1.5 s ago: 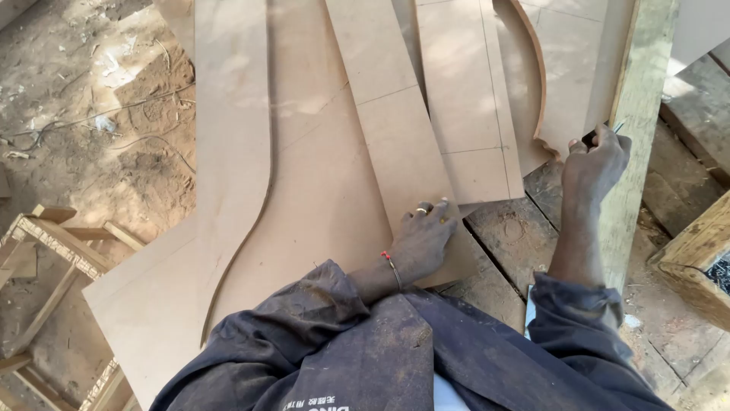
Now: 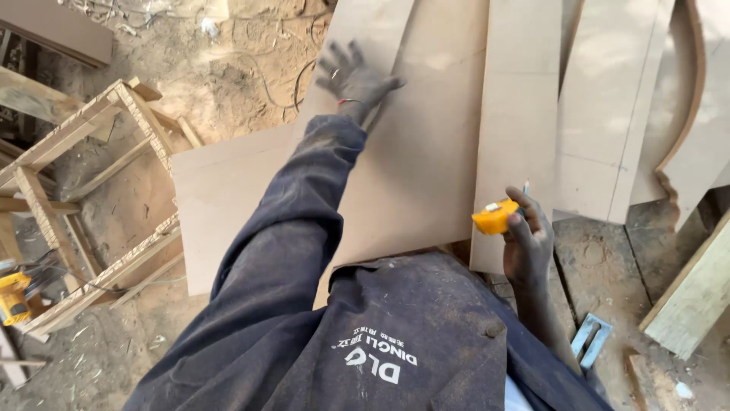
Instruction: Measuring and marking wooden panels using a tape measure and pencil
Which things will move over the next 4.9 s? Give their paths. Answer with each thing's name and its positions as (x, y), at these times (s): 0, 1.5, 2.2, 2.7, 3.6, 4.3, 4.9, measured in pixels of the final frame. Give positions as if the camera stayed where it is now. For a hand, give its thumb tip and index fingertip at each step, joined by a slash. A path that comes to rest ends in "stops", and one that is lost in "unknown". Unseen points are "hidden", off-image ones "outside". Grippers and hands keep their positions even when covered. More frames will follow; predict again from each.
yellow tape measure: (495, 217) (537, 232) (579, 234) (541, 225) (463, 223) (430, 212) (442, 212)
short pencil: (526, 190) (570, 203) (615, 197) (582, 195) (495, 213) (563, 137) (563, 140)
curved tapered panel with round recesses on one side: (365, 46) (308, 33) (443, 29) (497, 139) (482, 139) stops
left hand: (404, 81)/(348, 39) (293, 25)/(290, 16) outside (486, 177)/(466, 187) (481, 236)/(483, 191) (444, 193)/(436, 199) (454, 190)/(444, 197)
right hand: (513, 214)/(510, 190) (567, 236)/(558, 203) (623, 249)/(598, 196) (563, 223)/(566, 197) (475, 223)/(479, 217) (539, 149)/(544, 146) (539, 147)/(544, 144)

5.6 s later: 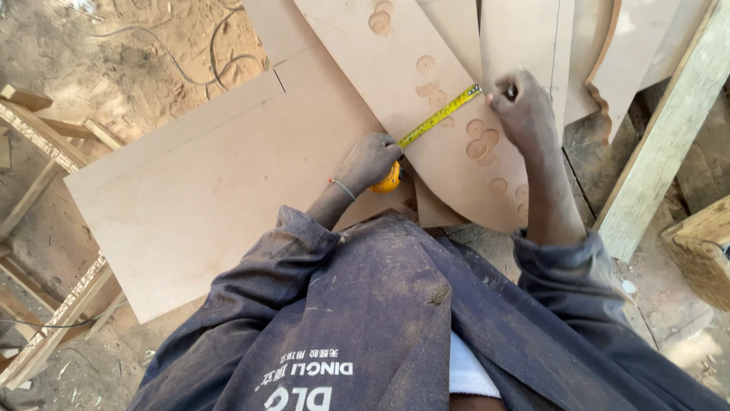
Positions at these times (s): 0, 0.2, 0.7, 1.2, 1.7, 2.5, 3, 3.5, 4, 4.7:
yellow tape measure: (387, 177) (389, 175) (325, 127) (370, 180) (400, 170) (388, 162) (367, 154) (370, 149) stops
short pencil: (510, 89) (507, 88) (501, 86) (493, 83) (465, 63) (521, 66) (516, 89) (531, 72) (441, 113) (439, 114)
curved tapered panel with round recesses on one side: (412, 88) (412, 88) (451, 32) (445, 52) (441, 39) (429, 30) (432, 39) stops
left hand: (393, 151)/(385, 162) (401, 151)/(401, 155) (320, 72)/(326, 81) (380, 148)/(391, 154) (409, 121)/(421, 128) (402, 131)/(401, 142) (396, 131)/(391, 133) (396, 123)/(393, 126) stops
right hand: (490, 94)/(497, 89) (489, 121)/(497, 123) outside (438, 98)/(478, 75) (427, 96)/(440, 63) (515, 87)/(502, 77) (496, 101)/(497, 88) (515, 77)/(519, 59) (435, 116)/(430, 111) (434, 118)/(426, 112)

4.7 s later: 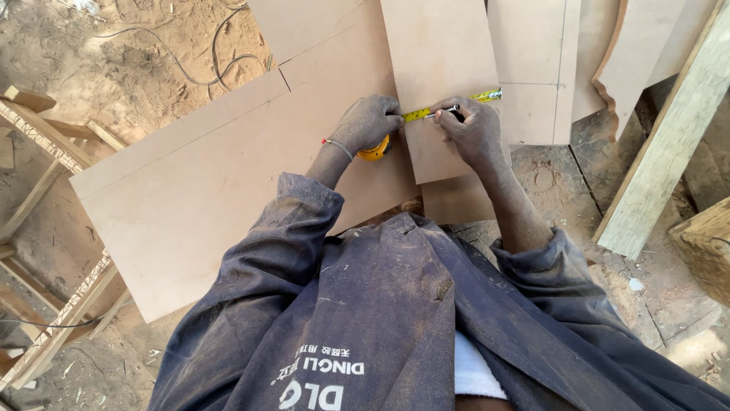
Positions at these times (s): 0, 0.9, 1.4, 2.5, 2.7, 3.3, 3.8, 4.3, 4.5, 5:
yellow tape measure: (373, 146) (376, 145) (385, 153) (356, 118) (356, 118) (356, 118) (356, 118) (355, 119) (357, 117) (452, 120)
short pencil: (445, 111) (469, 109) hidden (571, 99) (470, 48) (408, 56) (409, 58) (409, 55) (434, 39) (475, 91)
curved tapered panel with round recesses on one side: (439, 37) (439, 37) (438, 29) (445, 117) (445, 117) (445, 117) (445, 117) (445, 117) (445, 117) (460, 88)
left hand: (401, 119)/(400, 123) (402, 118)/(400, 123) (411, 125)/(407, 129) (370, 85)/(368, 94) (369, 85)/(371, 94) (368, 86)/(371, 94) (369, 85)/(371, 94) (369, 85)/(371, 94) (370, 86)/(371, 94) (448, 79)/(448, 95)
right hand: (440, 115)/(432, 110) (456, 112)/(450, 108) (513, 108)/(509, 107) (550, 91)/(547, 74) (465, 46)/(454, 47) (408, 56)/(396, 63) (410, 63)/(399, 69) (409, 59)/(398, 64) (432, 43)/(420, 48) (445, 116)/(464, 86)

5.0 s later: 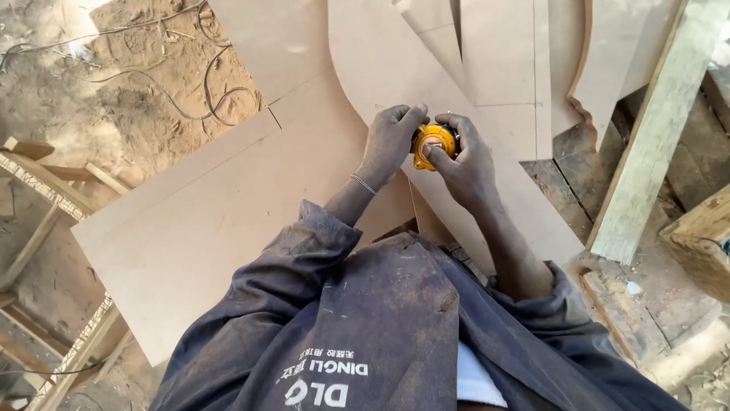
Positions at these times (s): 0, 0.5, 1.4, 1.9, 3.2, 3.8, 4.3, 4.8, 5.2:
yellow tape measure: (433, 146) (384, 149) (337, 92) (323, 134) (323, 184) (281, 193) (283, 194) stops
short pencil: (452, 119) (541, 185) (602, 204) (647, 218) hidden (625, 96) (626, 105) (480, 139) (445, 158)
curved tapered panel with round recesses on one side: (439, 114) (443, 140) (434, 124) (419, 117) (425, 132) stops
left hand: (425, 109)/(428, 122) (376, 113)/(379, 116) (341, 67)/(350, 62) (319, 113)/(320, 110) (341, 162)/(332, 163) (292, 169)/(284, 173) (291, 171)/(283, 175) (299, 172)/(289, 175) (298, 172)/(290, 173)
right hand: (425, 144)/(441, 115) (526, 173)/(534, 159) (654, 255)/(627, 232) (623, 217)/(638, 174) (625, 89)/(629, 76) (602, 105)/(604, 97) (603, 113)/(606, 105) (470, 134)/(469, 121) (430, 152)/(431, 141)

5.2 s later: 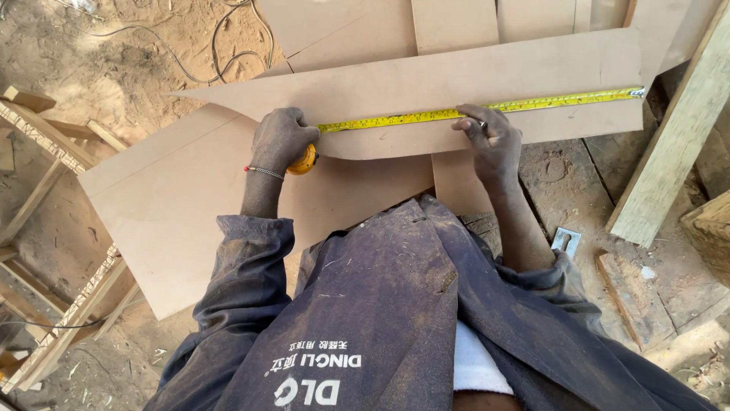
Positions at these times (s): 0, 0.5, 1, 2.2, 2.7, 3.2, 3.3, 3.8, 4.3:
yellow tape measure: (302, 159) (302, 159) (303, 159) (305, 159) (305, 159) (305, 159) (305, 159) (305, 157) (368, 117)
short pencil: (471, 124) (468, 112) (468, 109) (473, 130) (457, 113) (453, 115) (453, 115) (454, 116) (457, 124)
left hand: (315, 133)/(305, 134) (315, 136)/(306, 136) (315, 136)/(307, 136) (313, 135)/(307, 135) (315, 135)/(308, 135) (315, 133)/(308, 135) (316, 133)/(309, 135) (318, 133)/(311, 133) (397, 97)/(389, 95)
right hand: (457, 117)/(458, 107) (458, 127)/(454, 113) (457, 126)/(452, 113) (462, 131)/(465, 106) (451, 116)/(448, 109) (448, 118)/(443, 111) (447, 118)/(442, 111) (447, 120)/(441, 117) (450, 124)/(444, 120)

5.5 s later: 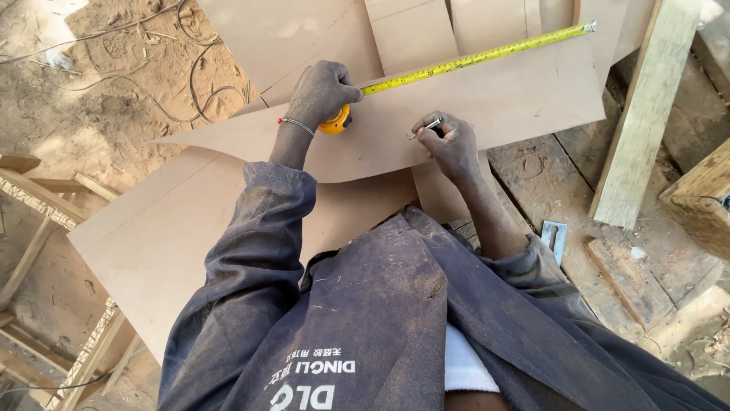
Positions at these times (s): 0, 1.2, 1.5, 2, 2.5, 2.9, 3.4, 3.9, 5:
yellow tape measure: (335, 119) (345, 119) (346, 119) (349, 127) (460, 196) (464, 213) (516, 199) stops
short pencil: (427, 128) (412, 71) (413, 71) (437, 92) (498, 170) (499, 193) (546, 195) (674, 157) (432, 229)
long pale wooden plank: (648, 97) (648, 97) (648, 97) (648, 97) (648, 97) (648, 97) (648, 97) (652, 111) (377, 151)
left hand: (355, 97)/(345, 98) (343, 84)/(337, 90) (343, 85)/(336, 92) (364, 96)/(353, 100) (479, 158)/(470, 166) (483, 184)/(473, 185) (411, 144)/(410, 130) (359, 160)/(345, 132) (353, 159)/(347, 135)
right hand: (425, 133)/(415, 136) (408, 74)/(401, 73) (409, 76)/(401, 75) (426, 96)/(415, 92) (472, 178)/(491, 154) (474, 201)/(490, 179) (539, 194)/(546, 186) (594, 153)/(660, 150) (380, 247)/(425, 221)

